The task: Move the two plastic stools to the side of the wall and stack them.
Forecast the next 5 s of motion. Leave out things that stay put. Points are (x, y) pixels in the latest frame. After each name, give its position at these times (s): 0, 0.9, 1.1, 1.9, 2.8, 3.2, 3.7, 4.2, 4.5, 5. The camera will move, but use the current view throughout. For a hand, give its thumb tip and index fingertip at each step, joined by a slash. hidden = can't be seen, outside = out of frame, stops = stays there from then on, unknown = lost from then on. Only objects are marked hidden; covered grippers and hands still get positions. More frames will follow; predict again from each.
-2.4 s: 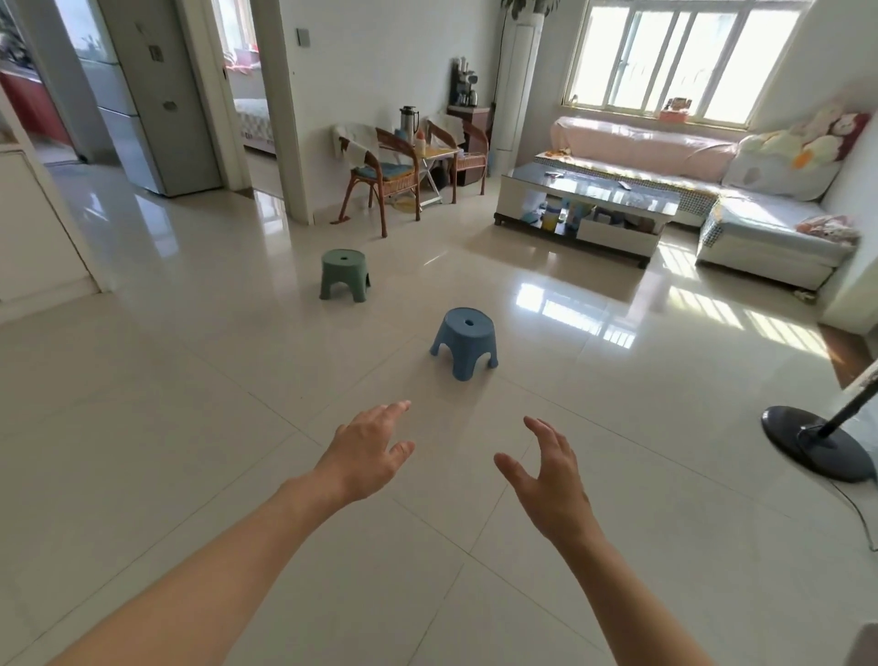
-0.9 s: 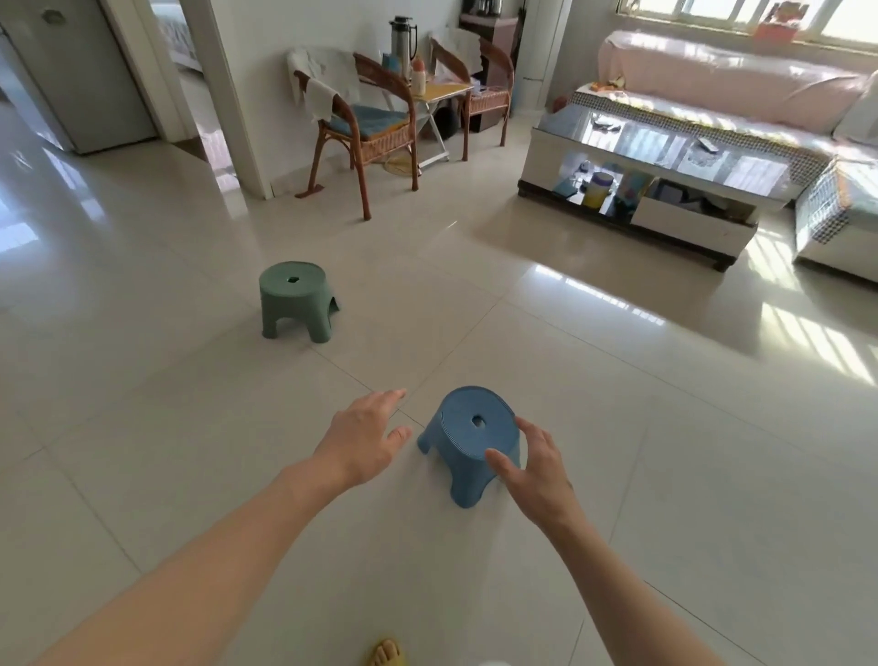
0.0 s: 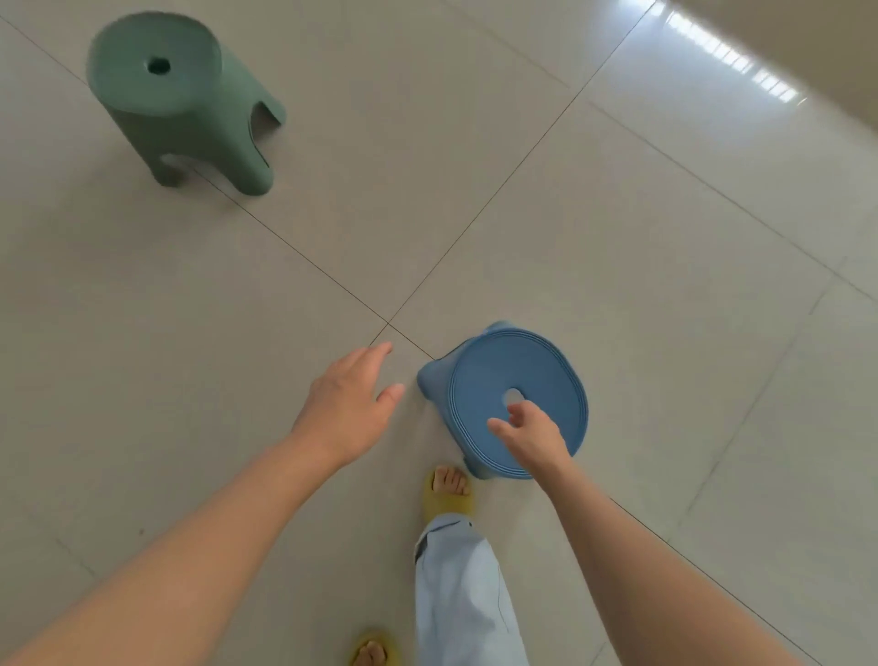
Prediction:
blue plastic stool: (508, 401) (481, 389) (420, 357) (201, 133) (306, 74) (323, 121) (325, 128) (292, 21) (316, 36) (455, 322)
green plastic stool: (185, 99) (185, 99) (185, 99) (185, 99) (185, 99) (180, 99) (165, 84) outside outside outside
left hand: (395, 378)/(384, 336) (322, 302)/(322, 264) (118, 255)/(129, 201) outside outside (148, 59)/(168, 37) (141, 61)/outside outside outside outside
right hand: (491, 417)/(509, 405) (418, 372)/(462, 324) (297, 340)/(374, 261) outside outside (233, 27)/(291, 1) (235, 36)/(294, 7) outside outside outside/(767, 40)

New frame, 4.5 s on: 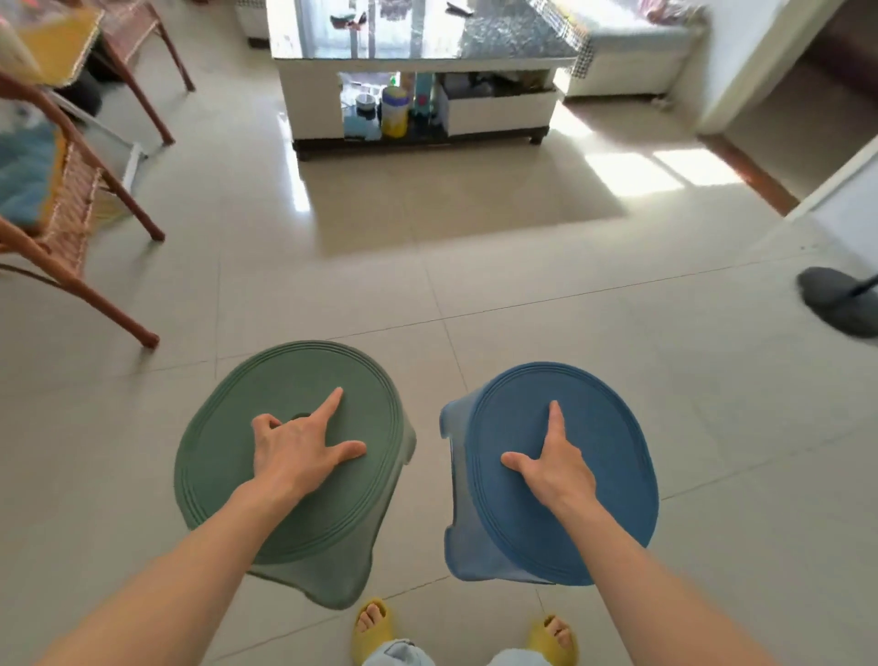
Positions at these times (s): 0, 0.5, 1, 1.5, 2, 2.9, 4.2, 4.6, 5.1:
blue plastic stool: (549, 474) (818, 525) outside outside outside outside outside outside outside
green plastic stool: (294, 464) (521, 403) (770, 397) outside outside outside outside outside outside
left hand: (366, 423)/(340, 372) (645, 392)/(625, 334) outside outside outside outside outside outside outside
right hand: (506, 449)/(559, 397) (782, 464)/(857, 442) outside outside outside outside outside outside outside

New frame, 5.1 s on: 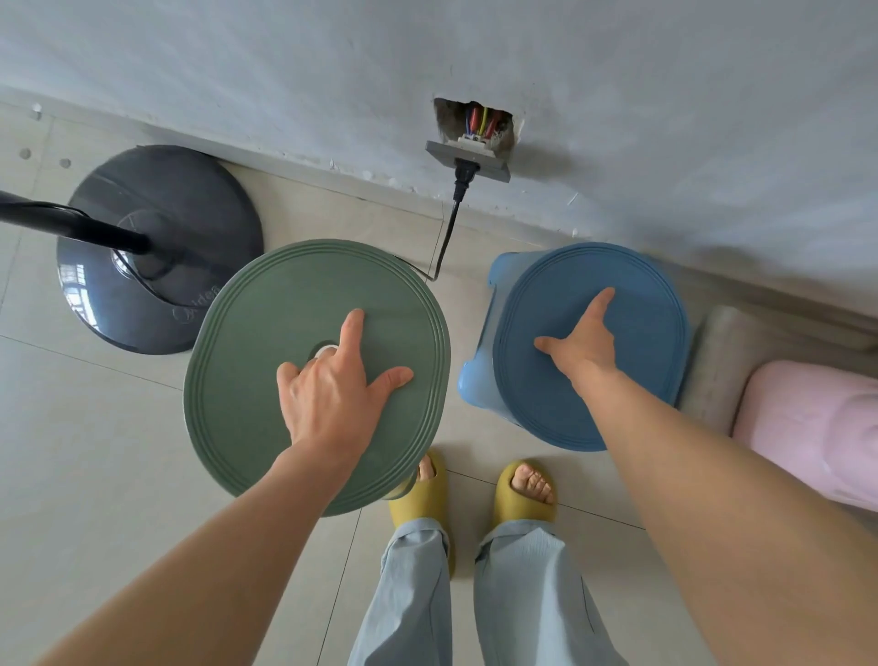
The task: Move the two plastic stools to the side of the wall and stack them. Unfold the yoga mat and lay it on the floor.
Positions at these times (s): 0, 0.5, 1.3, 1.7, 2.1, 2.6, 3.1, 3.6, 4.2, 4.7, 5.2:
blue plastic stool: (579, 345) (553, 369) stops
green plastic stool: (317, 375) (311, 397) (601, 346) (573, 341) (552, 339) (557, 342) (564, 343) (597, 333) (592, 340) stops
left hand: (403, 352)/(349, 302) (425, 368)/(345, 292) (785, 398)/(768, 260) (701, 380)/(688, 284) (653, 365)/(632, 287) (611, 360)/(616, 307) (545, 354)/(520, 315) (566, 353)/(536, 279) (721, 356)/(684, 262) unknown
right hand: (540, 337)/(615, 290) (460, 449)/(516, 373) (813, 459)/(825, 409) (757, 482)/(756, 449) (672, 441)/(682, 425) (639, 438)/(647, 424) (644, 419)/(665, 398) (676, 394)/(722, 368) outside unknown

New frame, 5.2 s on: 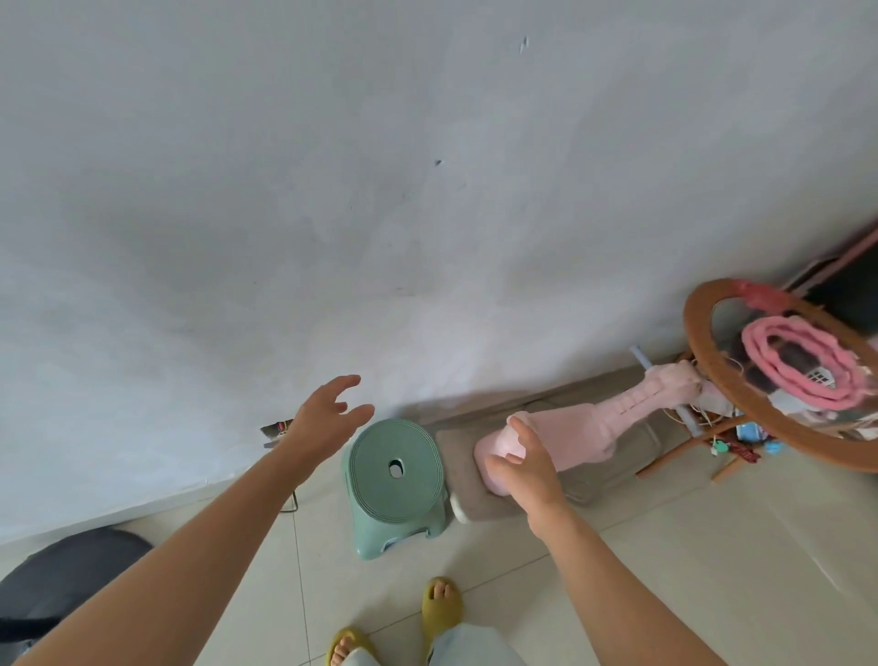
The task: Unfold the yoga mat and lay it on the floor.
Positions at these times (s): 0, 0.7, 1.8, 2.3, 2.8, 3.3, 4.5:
left hand: (371, 402)/(363, 372) (618, 407)/(607, 372) outside outside outside outside outside
right hand: (491, 456)/(508, 415) (739, 491)/(759, 450) outside outside outside outside outside

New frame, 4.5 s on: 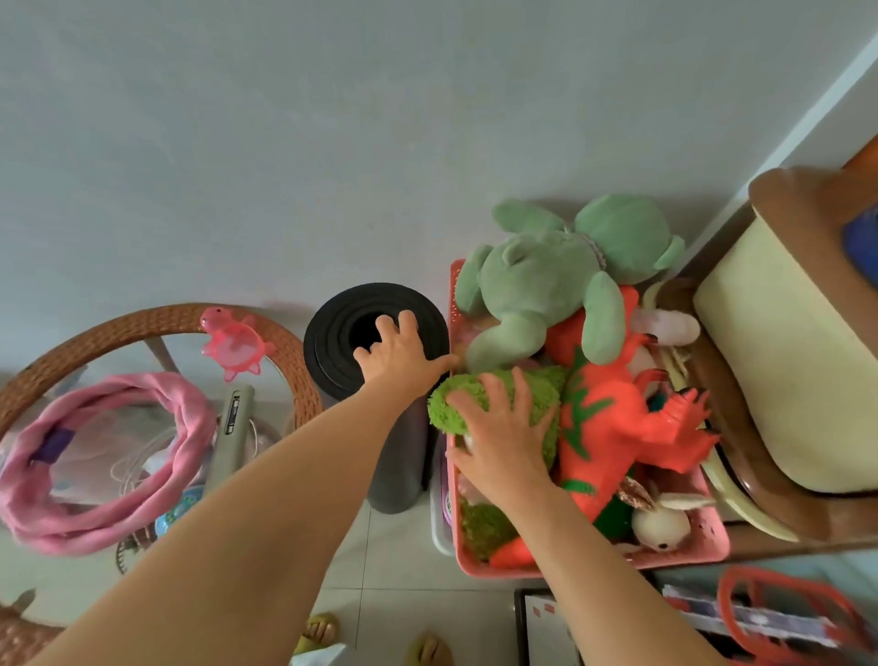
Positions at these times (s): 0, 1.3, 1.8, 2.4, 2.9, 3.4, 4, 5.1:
black yoga mat: (381, 378) (381, 436) (376, 555) outside outside outside outside outside
left hand: (455, 354)/(409, 326) (389, 404)/(381, 330) (369, 526)/(367, 459) outside/(279, 602) outside unknown
right hand: (448, 440)/(445, 387) (446, 447)/(445, 386) (466, 444)/(445, 392) outside/(321, 573) outside unknown

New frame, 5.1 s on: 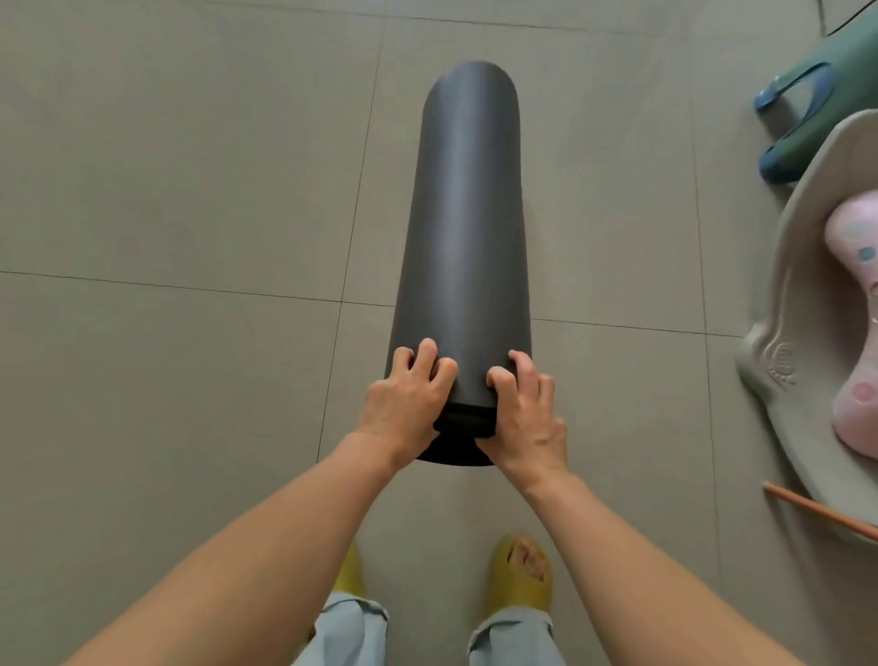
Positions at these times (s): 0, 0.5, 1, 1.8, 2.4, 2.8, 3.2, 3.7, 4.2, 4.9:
black yoga mat: (464, 261) (459, 272) (460, 313) (438, 321) (384, 315) (399, 317) (420, 314) (446, 302) (425, 306) (265, 337)
left hand: (433, 412)/(442, 361) (437, 419)/(444, 376) (465, 419)/(447, 378) (425, 360)/(450, 345) (346, 345)/(344, 313) (420, 343)/(429, 319) (485, 351)/(495, 314) (468, 406)/(489, 370) (424, 380)/(458, 357) (241, 397)/(277, 367)
right hand: (476, 425)/(492, 376) (476, 406)/(481, 371) (489, 389)/(496, 364) (477, 339)/(471, 326) (417, 371)/(431, 326) (477, 353)/(482, 324) (513, 346)/(519, 327) (553, 363)/(611, 324) (531, 368)/(578, 321) (356, 381)/(398, 323)

